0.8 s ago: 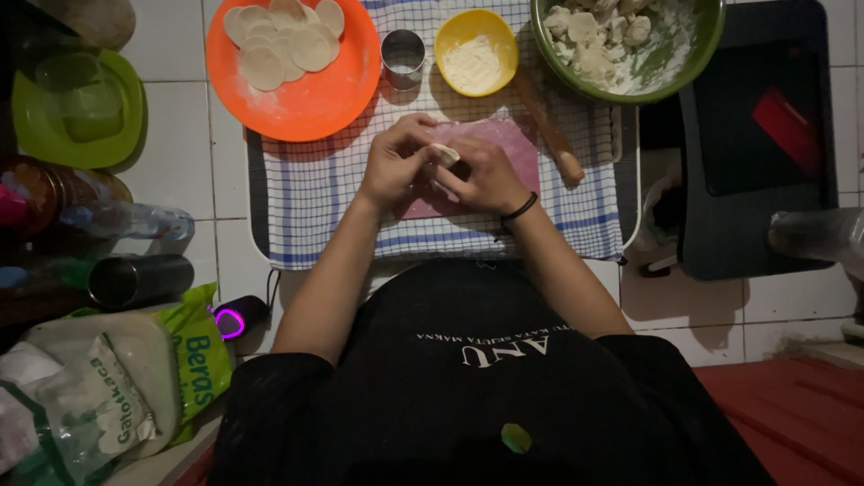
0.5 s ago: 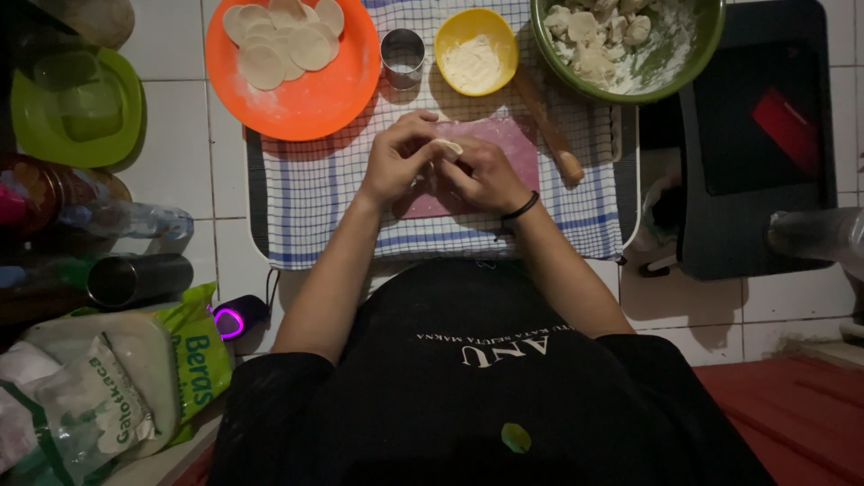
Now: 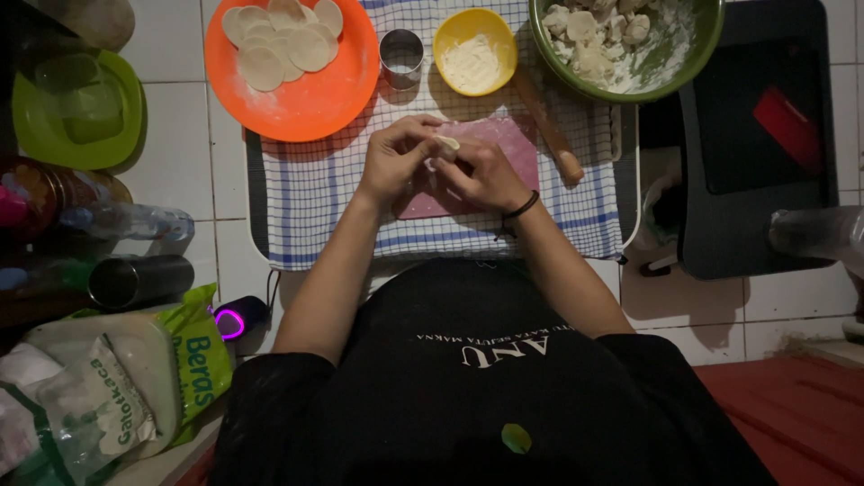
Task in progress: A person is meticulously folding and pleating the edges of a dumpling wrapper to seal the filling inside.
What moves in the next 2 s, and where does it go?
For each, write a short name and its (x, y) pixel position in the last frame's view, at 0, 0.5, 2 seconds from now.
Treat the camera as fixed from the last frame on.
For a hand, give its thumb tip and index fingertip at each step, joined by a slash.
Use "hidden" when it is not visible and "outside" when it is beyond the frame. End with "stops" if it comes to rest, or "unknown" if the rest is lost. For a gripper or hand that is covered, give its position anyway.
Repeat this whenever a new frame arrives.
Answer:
right hand: (436, 162)/(443, 165) (437, 160)/(452, 172) (438, 158)/(461, 175)

